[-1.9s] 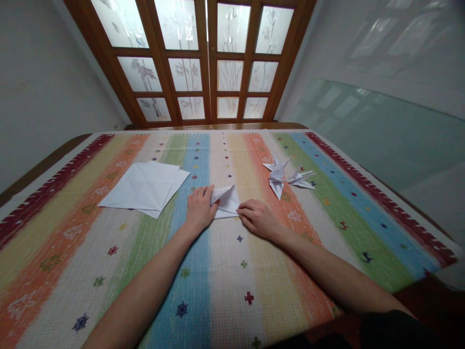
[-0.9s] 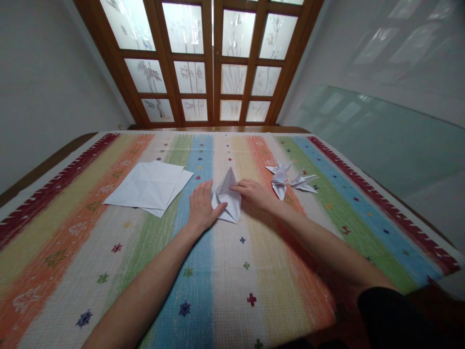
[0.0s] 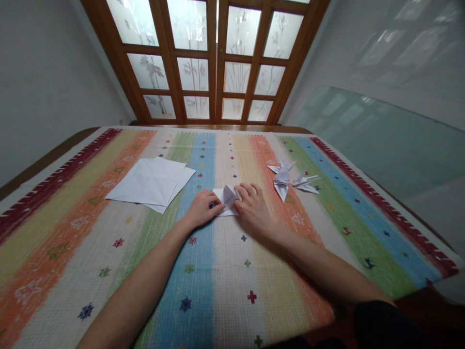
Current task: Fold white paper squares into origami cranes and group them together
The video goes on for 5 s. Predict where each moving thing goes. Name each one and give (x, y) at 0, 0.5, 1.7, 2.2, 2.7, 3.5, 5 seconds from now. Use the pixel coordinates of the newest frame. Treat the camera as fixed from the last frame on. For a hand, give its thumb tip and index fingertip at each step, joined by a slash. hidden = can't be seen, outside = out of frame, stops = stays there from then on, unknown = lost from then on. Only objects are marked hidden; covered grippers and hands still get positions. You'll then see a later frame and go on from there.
left hand: (223, 205)/(220, 210) (223, 208)/(225, 198) (221, 204)/(226, 193) (221, 212)/(228, 205) (225, 216)/(227, 200) (223, 212)/(215, 184) (224, 213)/(225, 208)
right hand: (236, 205)/(234, 206) (234, 204)/(235, 180) (237, 197)/(228, 193) (237, 215)/(228, 213) (232, 240)/(221, 237) (229, 211)/(231, 192) (233, 231)/(232, 201)

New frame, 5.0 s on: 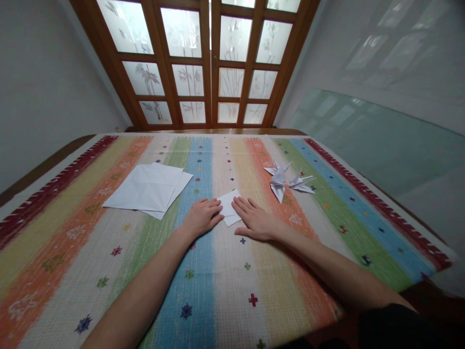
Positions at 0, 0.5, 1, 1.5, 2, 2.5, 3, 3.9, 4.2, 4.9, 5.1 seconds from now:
left hand: (223, 216)/(223, 212) (223, 213)/(223, 206) (224, 213)/(221, 197) (219, 207)/(212, 185) (228, 227)/(223, 192) (224, 219)/(223, 192) (226, 221)/(219, 188) (224, 211)/(219, 188) (222, 211)/(218, 189) (218, 206)/(213, 188) (216, 203)/(212, 187)
right hand: (233, 234)/(230, 205) (243, 207)/(241, 191) (239, 205)/(236, 199) (224, 227)/(221, 209) (244, 205)/(240, 195) (240, 204)/(239, 200) (228, 215)/(215, 200) (237, 221)/(225, 213) (240, 223)/(230, 222) (231, 223)/(228, 222) (232, 223)/(227, 222)

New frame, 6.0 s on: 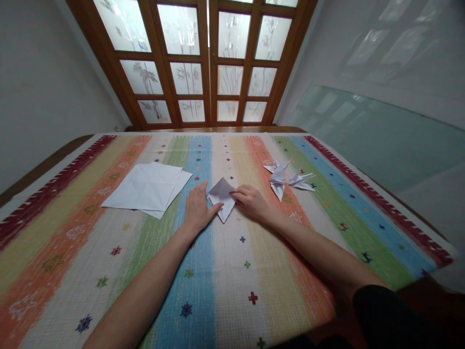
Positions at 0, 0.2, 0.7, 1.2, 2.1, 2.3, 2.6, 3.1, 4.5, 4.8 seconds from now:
left hand: (219, 202)/(209, 183) (218, 202)/(217, 195) (222, 209)/(225, 207) (224, 212)/(225, 209) (223, 214)/(230, 205) (226, 216)/(231, 207) (232, 229)/(234, 208) (221, 205)/(219, 201) (217, 211)/(219, 194) (218, 211)/(220, 195)
right hand: (235, 199)/(229, 198) (239, 200)/(238, 203) (236, 205)/(238, 205) (230, 202)/(223, 195) (232, 195)/(234, 198) (233, 192)/(235, 193) (233, 191)/(231, 189) (232, 198)/(222, 193) (224, 230)/(224, 205) (232, 223)/(228, 209)

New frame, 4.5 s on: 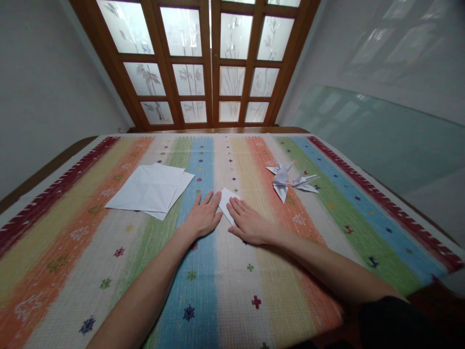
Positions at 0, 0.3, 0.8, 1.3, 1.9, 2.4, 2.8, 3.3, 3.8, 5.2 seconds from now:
partly folded white origami paper: (229, 204) (229, 205) (229, 206) (229, 207) (229, 207) (231, 205) (230, 209) (228, 214) (228, 211) (230, 202)
left hand: (220, 213)/(221, 195) (220, 213)/(223, 197) (223, 215)/(223, 198) (226, 221)/(226, 210) (225, 219)/(223, 213) (222, 212)/(223, 211) (223, 214)/(221, 211) (220, 210)/(219, 212) (219, 206)/(215, 211) (216, 202)/(219, 203)
right hand: (227, 232)/(227, 207) (234, 225)/(230, 211) (234, 205)/(228, 189) (233, 203)/(227, 193) (239, 219)/(235, 214) (247, 203)/(235, 194) (234, 203)/(227, 205) (235, 213)/(233, 212) (234, 204)/(238, 207) (245, 199)/(239, 200)

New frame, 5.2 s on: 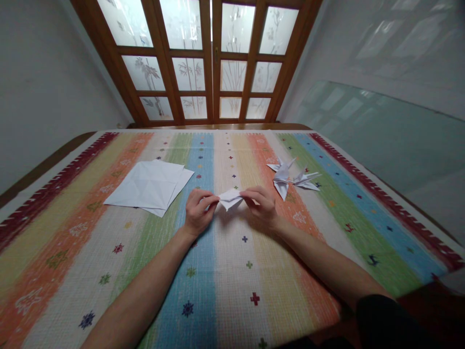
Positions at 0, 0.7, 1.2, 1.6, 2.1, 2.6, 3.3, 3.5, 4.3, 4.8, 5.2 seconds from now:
left hand: (215, 199)/(218, 200) (219, 211)/(222, 213) (222, 207)/(221, 200) (218, 203)/(218, 205) (216, 202)/(218, 205) (218, 206)/(219, 207) (233, 225)/(231, 202) (234, 232)/(229, 201) (225, 208)/(225, 208) (227, 209)/(223, 199) (218, 201)/(220, 192)
right hand: (245, 197)/(239, 197) (240, 210)/(237, 213) (234, 205)/(235, 200) (236, 205)/(238, 207) (238, 205)/(236, 207) (236, 211)/(234, 214) (238, 214)/(235, 217) (242, 213)/(239, 217) (239, 203)/(240, 205) (243, 196)/(243, 198) (250, 187)/(248, 180)

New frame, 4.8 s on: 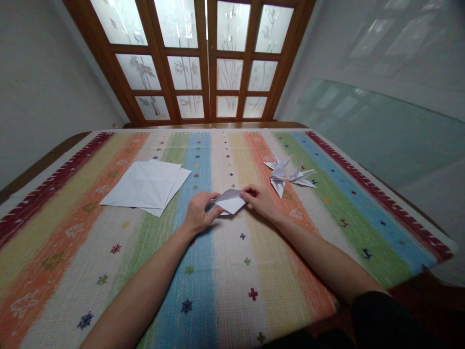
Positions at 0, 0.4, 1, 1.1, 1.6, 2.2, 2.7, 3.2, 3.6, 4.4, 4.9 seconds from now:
left hand: (224, 207)/(221, 197) (215, 199)/(217, 191) (226, 201)/(220, 187) (226, 201)/(219, 186) (229, 216)/(232, 201) (219, 201)/(219, 203) (216, 202)/(222, 203) (218, 202)/(218, 193) (212, 202)/(219, 198) (224, 207)/(226, 208) (219, 203)/(216, 205)
right hand: (240, 194)/(241, 196) (247, 185)/(245, 179) (234, 204)/(232, 195) (236, 197)/(237, 185) (233, 209)/(231, 197) (241, 203)/(242, 205) (243, 200)/(237, 198) (241, 201)/(239, 204) (237, 210)/(233, 212) (245, 197)/(239, 194) (229, 198)/(231, 202)

